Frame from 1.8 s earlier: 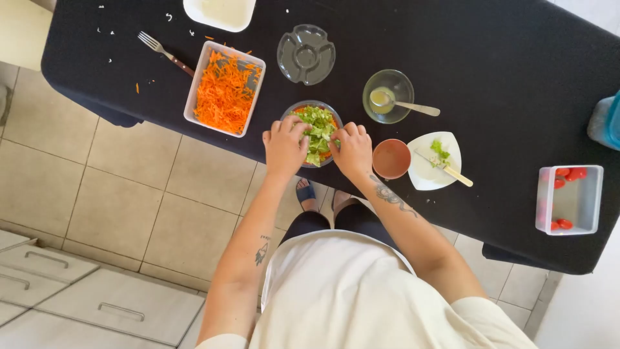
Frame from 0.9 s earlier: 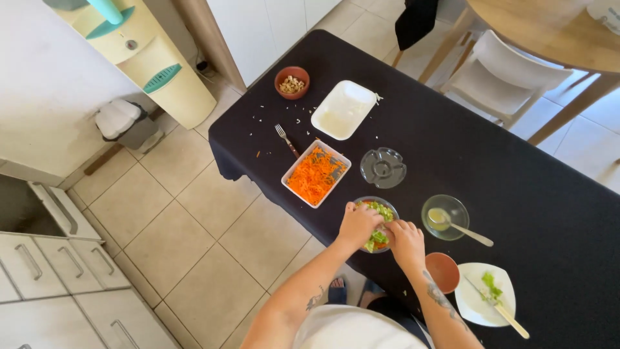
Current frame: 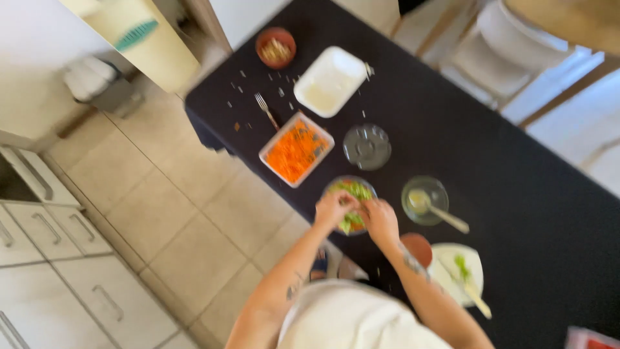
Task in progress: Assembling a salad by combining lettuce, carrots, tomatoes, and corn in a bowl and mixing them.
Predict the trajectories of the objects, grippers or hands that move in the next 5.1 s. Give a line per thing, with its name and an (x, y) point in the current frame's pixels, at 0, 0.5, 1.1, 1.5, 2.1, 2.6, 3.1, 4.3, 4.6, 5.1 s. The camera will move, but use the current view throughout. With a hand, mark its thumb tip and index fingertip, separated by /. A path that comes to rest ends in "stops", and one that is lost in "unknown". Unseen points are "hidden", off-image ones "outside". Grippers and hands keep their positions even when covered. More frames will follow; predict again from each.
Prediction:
left hand: (357, 203)/(354, 203) (352, 186)/(349, 187) (350, 229)/(349, 215) (345, 226)/(344, 216) (346, 197)/(351, 195) (339, 212)/(342, 206) (347, 227)/(348, 227) (342, 229)/(339, 225) (348, 227)/(345, 223) (336, 210)/(341, 203)
right hand: (357, 209)/(363, 206) (371, 199)/(372, 201) (361, 229)/(360, 219) (359, 222)/(361, 214) (364, 207)/(358, 199) (363, 219)/(361, 215) (365, 228)/(364, 225) (360, 231)/(365, 222) (361, 227)/(365, 224) (363, 221)/(364, 215)

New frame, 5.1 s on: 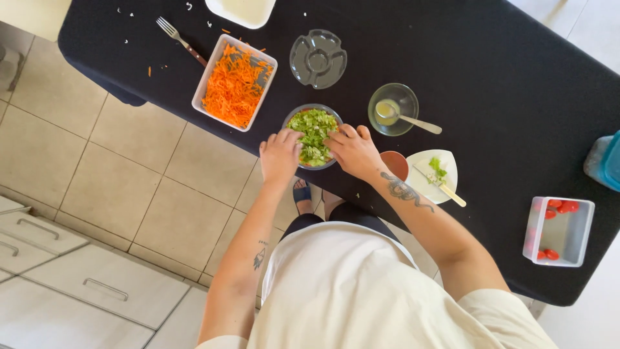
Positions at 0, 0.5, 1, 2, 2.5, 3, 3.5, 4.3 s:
knife with cream handle: (441, 186) (441, 186) (441, 186) (461, 205) (473, 199) (455, 185) (441, 182) (441, 182)
small bunch of lettuce scraps: (437, 168) (437, 168) (437, 168) (442, 174) (473, 195) (356, 148) (315, 135) hidden
left hand: (298, 146)/(301, 137) (297, 147)/(297, 142) (315, 152)/(315, 139) (444, 184)/(442, 168) (476, 202)/(480, 195) (355, 153)/(361, 144) (314, 140)/(318, 132) (305, 130)/(306, 125)
right hand: (330, 152)/(329, 145) (334, 150)/(327, 144) (362, 173)/(363, 161) (470, 219)/(481, 213) (477, 204)/(484, 199) (459, 196)/(469, 192) (424, 175)/(423, 174) (329, 139)/(324, 133)

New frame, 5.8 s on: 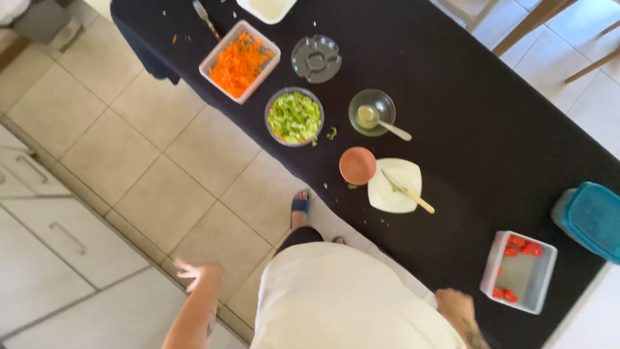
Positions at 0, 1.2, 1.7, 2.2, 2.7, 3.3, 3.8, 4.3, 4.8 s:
clear plastic compartment lid: (316, 59) (319, 62) (342, 44) (295, 115) (294, 117) stops
left hand: (231, 267)/(224, 260) (281, 91)/(285, 80) (280, 79)/(273, 66) (268, 93)/(255, 81) (289, 136)/(290, 99) (287, 128)/(292, 103) (291, 96)/(285, 82) (271, 88)/(267, 76) (287, 141)/(285, 104)
right hand: (427, 298)/(425, 295) (333, 74)/(341, 79) (358, 57)/(363, 57) (321, 123)/(324, 122) (302, 134)/(296, 107) (302, 143)/(296, 120) (300, 142)/(294, 116) (293, 145)/(291, 115) (296, 140)/(293, 114)

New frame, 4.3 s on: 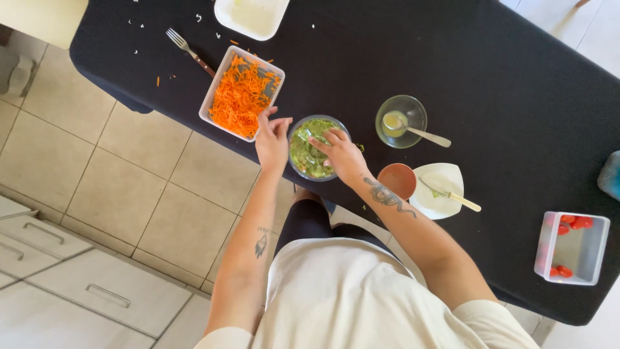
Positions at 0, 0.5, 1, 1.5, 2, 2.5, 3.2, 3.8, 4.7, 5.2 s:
rectangular plastic tomato container: (571, 248) (571, 248) (571, 248) (571, 248) (571, 248) (565, 241) (535, 246) stops
red cherry tomato: hidden hidden hidden hidden (565, 269) (565, 269) (579, 286) (594, 302) hidden hidden
red cherry tomato: hidden hidden hidden hidden (580, 260) (580, 260) (580, 260) (538, 265) (470, 274) (463, 273)
red cherry tomato: hidden hidden hidden hidden (546, 260) (546, 260) (546, 260) (546, 260) (546, 260) (500, 248)
left hand: (289, 125)/(280, 112) (316, 172)/(307, 136) (286, 154)/(276, 155) (249, 195)/(244, 192) (350, 223)/(337, 219) (556, 272)/(544, 259) (531, 254)/(530, 239) (509, 271)/(520, 264) (461, 278)/(461, 263) (466, 282)/(450, 260)
right hand: (320, 170)/(311, 139) (322, 164)/(313, 138) (352, 174)/(361, 155) (406, 209)/(411, 210) (527, 314)/(521, 318) (559, 263)/(567, 262) (525, 249)/(537, 243) (586, 303)/(598, 298) (540, 230)/(551, 224) (509, 259)/(513, 249)

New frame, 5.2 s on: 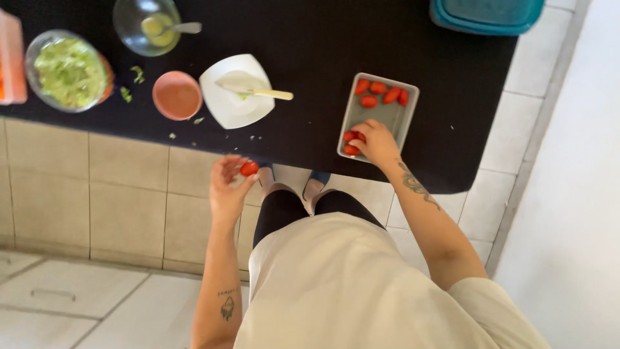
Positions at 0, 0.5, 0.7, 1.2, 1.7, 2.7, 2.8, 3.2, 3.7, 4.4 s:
red cherry tomato: hidden hidden hidden (102, 82) (82, 64) (93, 61) stops
red cherry tomato: (249, 169) (186, 174) (125, 163) (72, 91) (72, 88) (91, 90) stops
red cherry tomato: (354, 137) (359, 126) (287, 117) (91, 80) (99, 78) stops
left hand: (259, 178)/(236, 160) (194, 180)/(165, 168) (133, 165)/(104, 159) (72, 90)/(44, 77) (56, 94)/(28, 71) (83, 92)/(75, 79) (119, 110)/(120, 110) (245, 143)/(244, 140) (263, 160)/(263, 159) (273, 171)/(274, 168)
right hand: (353, 144)/(355, 132) (351, 138)/(359, 125) (276, 131)/(282, 113) (85, 88)/(85, 73) (65, 77)/(55, 52) (154, 74)/(162, 75) (232, 98)/(239, 102) (405, 143)/(411, 136) (388, 134)/(392, 129) (382, 125)/(387, 121)

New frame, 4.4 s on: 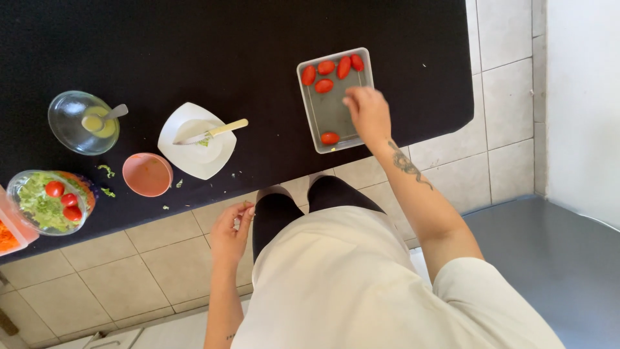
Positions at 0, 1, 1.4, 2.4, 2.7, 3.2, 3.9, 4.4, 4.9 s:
red cherry tomato: (69, 200) (69, 200) (69, 200) (69, 200) (69, 200) (57, 186) (73, 199) stops
red cherry tomato: (329, 139) (329, 139) (326, 141) (159, 173) (48, 199) (21, 180) (190, 135) (347, 125) (341, 122)
left hand: (253, 210)/(252, 206) (251, 214)/(250, 210) (245, 216)/(245, 212) (174, 256)/(161, 250) (90, 258)/(73, 256) (60, 199)/(15, 193) (44, 200)/(29, 184) (50, 194)/(23, 182) (47, 185)/(20, 174)
right hand: (342, 101)/(345, 94) (334, 103)/(338, 94) (327, 146)/(331, 135) (164, 184)/(157, 164) (46, 206)/(46, 188) (8, 177)/(21, 169) (197, 128)/(205, 125) (349, 126)/(359, 122) (358, 75)/(364, 73)

